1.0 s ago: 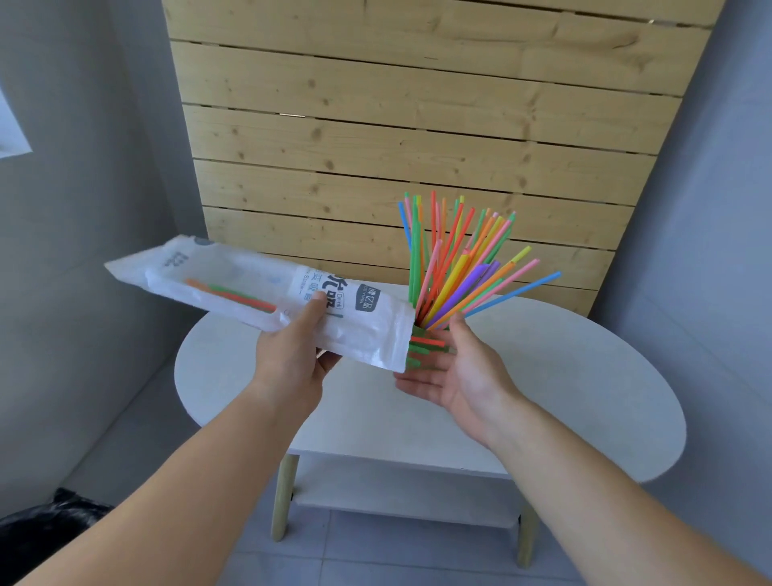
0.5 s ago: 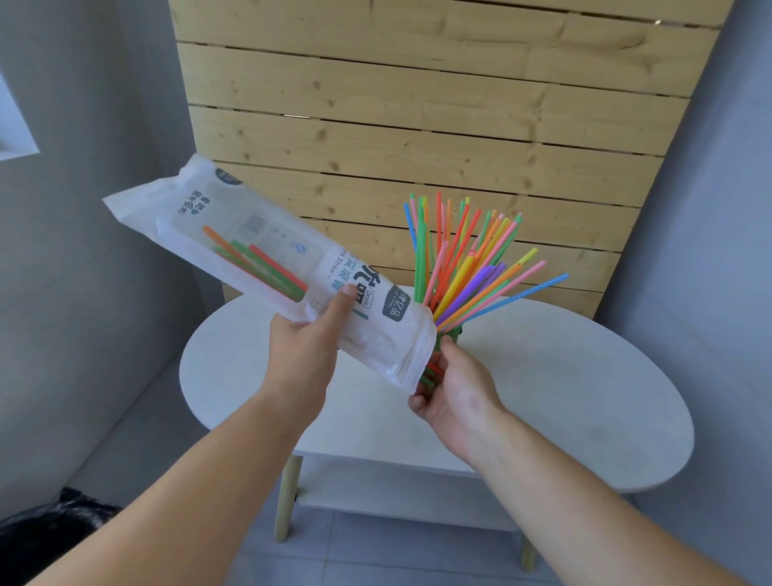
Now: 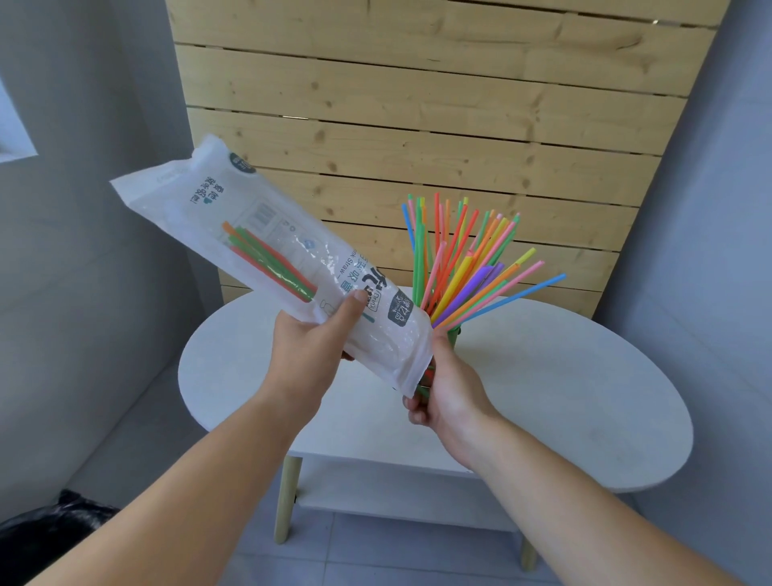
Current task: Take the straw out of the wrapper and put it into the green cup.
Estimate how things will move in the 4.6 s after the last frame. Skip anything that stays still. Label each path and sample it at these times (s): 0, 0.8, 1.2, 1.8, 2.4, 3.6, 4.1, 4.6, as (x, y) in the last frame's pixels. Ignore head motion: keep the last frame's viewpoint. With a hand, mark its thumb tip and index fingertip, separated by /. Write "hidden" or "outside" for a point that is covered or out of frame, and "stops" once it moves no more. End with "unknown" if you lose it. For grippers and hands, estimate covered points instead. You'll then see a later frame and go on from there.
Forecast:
white plastic straw wrapper: (283, 259) (267, 279) (250, 283) (268, 298) (285, 316) (258, 318) stops
bunch of green and orange straws: (326, 309) (333, 319) (347, 317) (363, 313) (474, 298) (497, 284) (472, 295) (466, 302)
left hand: (361, 292)/(358, 285) (338, 290)/(335, 276) (322, 284)/(313, 270) (330, 294)/(325, 290) (339, 307)/(338, 309) (319, 307)/(317, 307) stops
right hand: (434, 324)/(399, 351) (418, 331)/(414, 338) (429, 339)/(428, 334) (438, 313)/(442, 310) (480, 286)/(465, 291) (507, 260)/(506, 283) (474, 273)/(475, 293) (463, 286)/(466, 307)

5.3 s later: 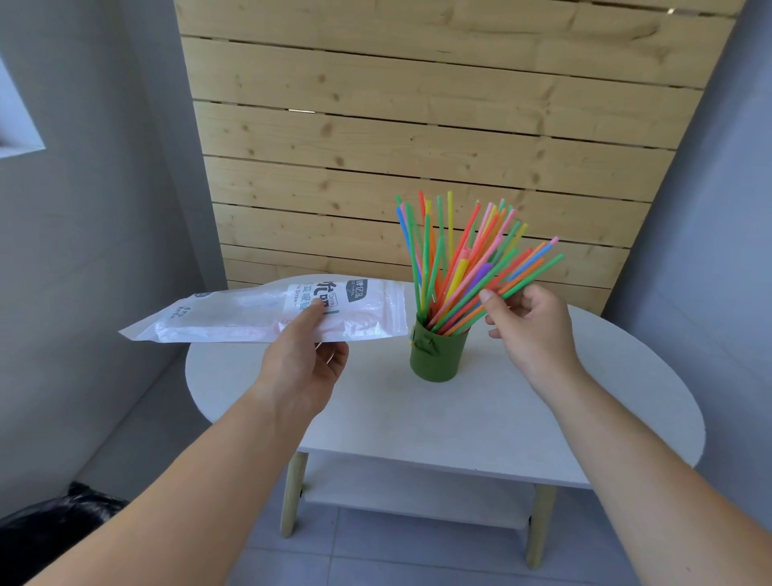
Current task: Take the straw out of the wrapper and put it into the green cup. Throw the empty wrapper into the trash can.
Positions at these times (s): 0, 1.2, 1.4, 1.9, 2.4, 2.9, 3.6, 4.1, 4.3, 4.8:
white plastic straw wrapper: (273, 313) (302, 226) (305, 226) (256, 259) (244, 313) (263, 310) (264, 309) (268, 310) (263, 312) (159, 369)
thick pink straw: hidden (342, 308) (367, 333) (339, 313) (478, 300) (485, 309) (445, 310) stops
left hand: (331, 302)/(326, 305) (384, 300)/(384, 283) (379, 297)/(368, 281) (321, 272)/(315, 266) (300, 291)/(303, 300) (318, 294)/(321, 302) (316, 295)/(324, 308) (322, 295)/(328, 308) (317, 299)/(326, 308) (237, 360)/(245, 350)
right hand: (483, 294)/(489, 302) (423, 331)/(388, 336) (414, 336)/(378, 340) (405, 337)/(404, 339) (514, 292)/(513, 294) (507, 289)/(505, 300) (450, 305)/(466, 310) (435, 346)/(449, 359) (397, 343)/(395, 362) (325, 375)/(321, 404)

